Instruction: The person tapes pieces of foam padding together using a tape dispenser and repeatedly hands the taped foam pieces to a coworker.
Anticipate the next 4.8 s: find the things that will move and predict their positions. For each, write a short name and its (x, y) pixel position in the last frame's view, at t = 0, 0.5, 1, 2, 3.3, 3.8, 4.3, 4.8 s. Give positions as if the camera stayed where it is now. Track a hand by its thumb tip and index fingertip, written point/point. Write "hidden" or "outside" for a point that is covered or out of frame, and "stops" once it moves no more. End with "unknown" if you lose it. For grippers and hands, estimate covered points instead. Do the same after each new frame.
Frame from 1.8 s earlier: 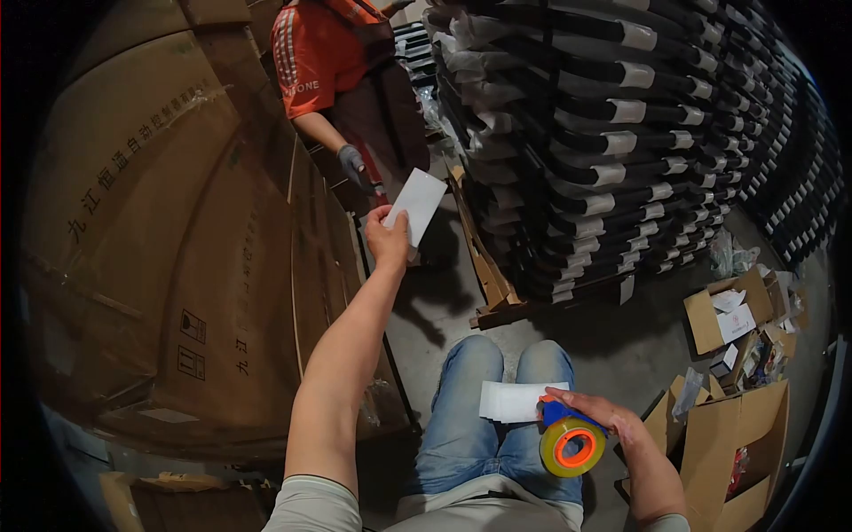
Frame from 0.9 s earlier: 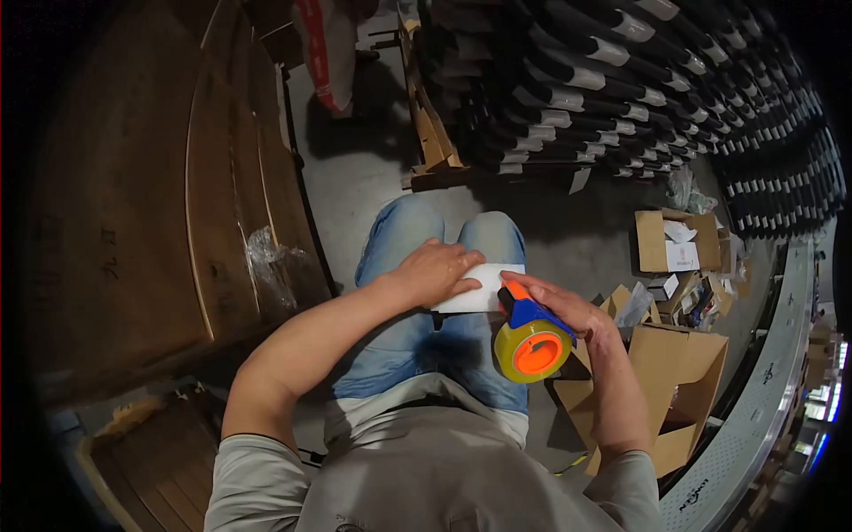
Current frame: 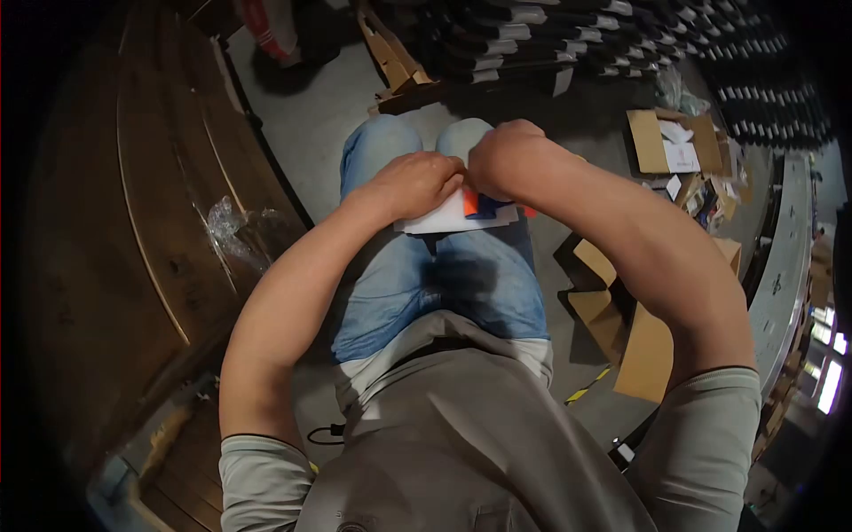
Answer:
blue and orange tape dispenser: (490, 206) (546, 202) (545, 201) (579, 210) (543, 268) stops
stack of white foam sheets: (453, 214) (478, 206) (465, 199) (473, 202) (475, 201) (468, 199) (462, 201) (460, 201)
white foam piece: hidden hidden hidden hidden (452, 159) (414, 128) (339, 62) (304, 30)
left hand: (459, 182)/(459, 177) (467, 185)/(469, 173) (489, 214)/(503, 192) (501, 236)/(505, 203) (469, 138)/(463, 128) (421, 77)/(420, 101) (346, 15)/(342, 44) outside/(299, 13)
right hand: (472, 185)/(499, 176) (531, 185)/(547, 181) (536, 186)/(550, 178) (543, 209)/(559, 189) (510, 228)/(488, 198) (509, 225)/(486, 199) stops

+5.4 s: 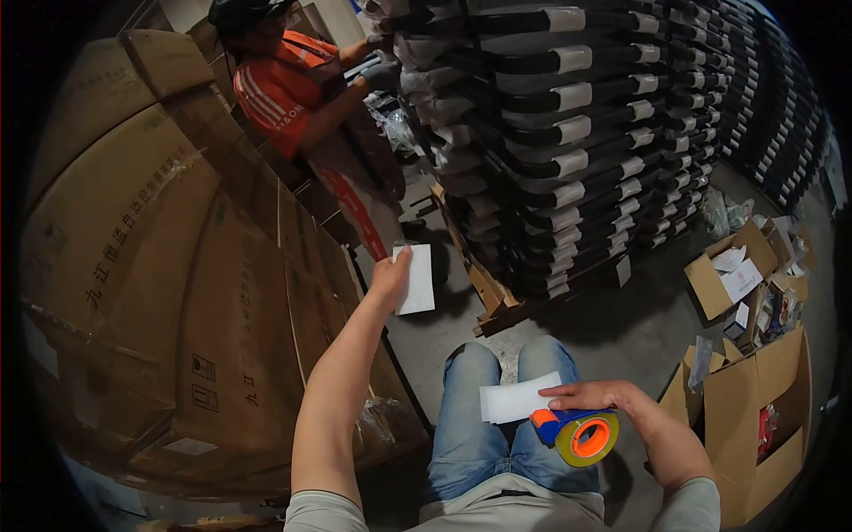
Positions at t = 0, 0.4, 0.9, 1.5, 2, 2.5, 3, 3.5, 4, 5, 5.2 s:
blue and orange tape dispenser: (578, 434) (579, 435) (579, 434) (578, 434) (579, 434) (580, 434) (579, 434) (578, 434) (579, 433) (597, 439) (599, 445)
stack of white foam sheets: (519, 398) (520, 398) (518, 398) (517, 398) (518, 398) (518, 398) (518, 398) (518, 398) (518, 398) (531, 404) (541, 403)
white foam piece: (415, 278) (414, 286) (418, 283) (412, 284) (409, 286) (410, 283) (411, 281) (416, 284) (396, 207) hidden hidden
left hand: (406, 247)/(411, 267) (408, 251)/(412, 267) (409, 253)/(414, 265) (406, 255)/(409, 265) (404, 260)/(405, 267) (399, 258)/(402, 264) (399, 257)/(403, 264) (405, 258)/(408, 272) (413, 258)/(403, 267) (527, 397)/(539, 381) (527, 390)/(545, 383)

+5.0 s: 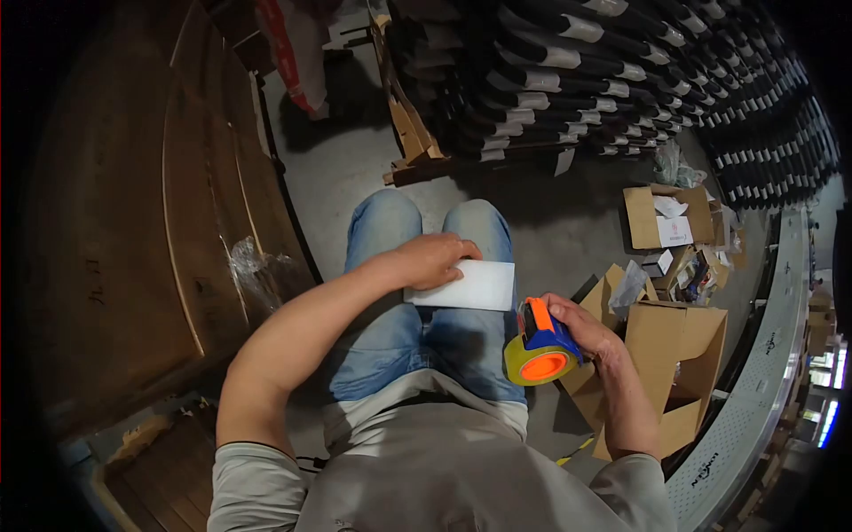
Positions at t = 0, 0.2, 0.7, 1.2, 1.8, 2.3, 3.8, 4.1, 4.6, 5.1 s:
blue and orange tape dispenser: (541, 347) (545, 357) (550, 314) (505, 285) (570, 300) (558, 296) (509, 345) stops
white foam piece: hidden hidden hidden hidden hidden hidden (432, 221) (404, 192) stops
left hand: (460, 275)/(476, 258) (461, 266)/(482, 261) (451, 268)/(468, 258) (455, 274)/(459, 262) (464, 281)/(484, 273) (479, 313)/(499, 291) (429, 208)/(436, 199) (401, 176)/(404, 172) (399, 181)/(401, 176) (396, 185)/(399, 177)
right hand: (545, 309)/(528, 308) (567, 322)/(541, 325) (554, 288)/(553, 292) (481, 269)/(504, 262) (561, 281)/(577, 281) (547, 288)/(569, 278) (490, 302)/(474, 278) (495, 298)/(475, 284) (497, 294)/(477, 284) (501, 294)/(478, 285)

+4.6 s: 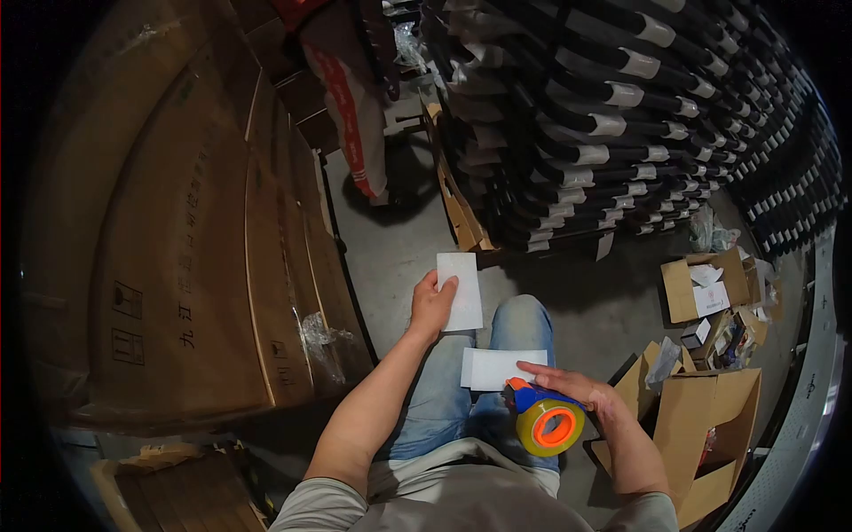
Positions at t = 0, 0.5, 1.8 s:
white foam piece: (461, 291) (458, 293) (395, 166)
left hand: (456, 278)/(457, 274) (453, 281)/(455, 274) (390, 154)/(371, 160)

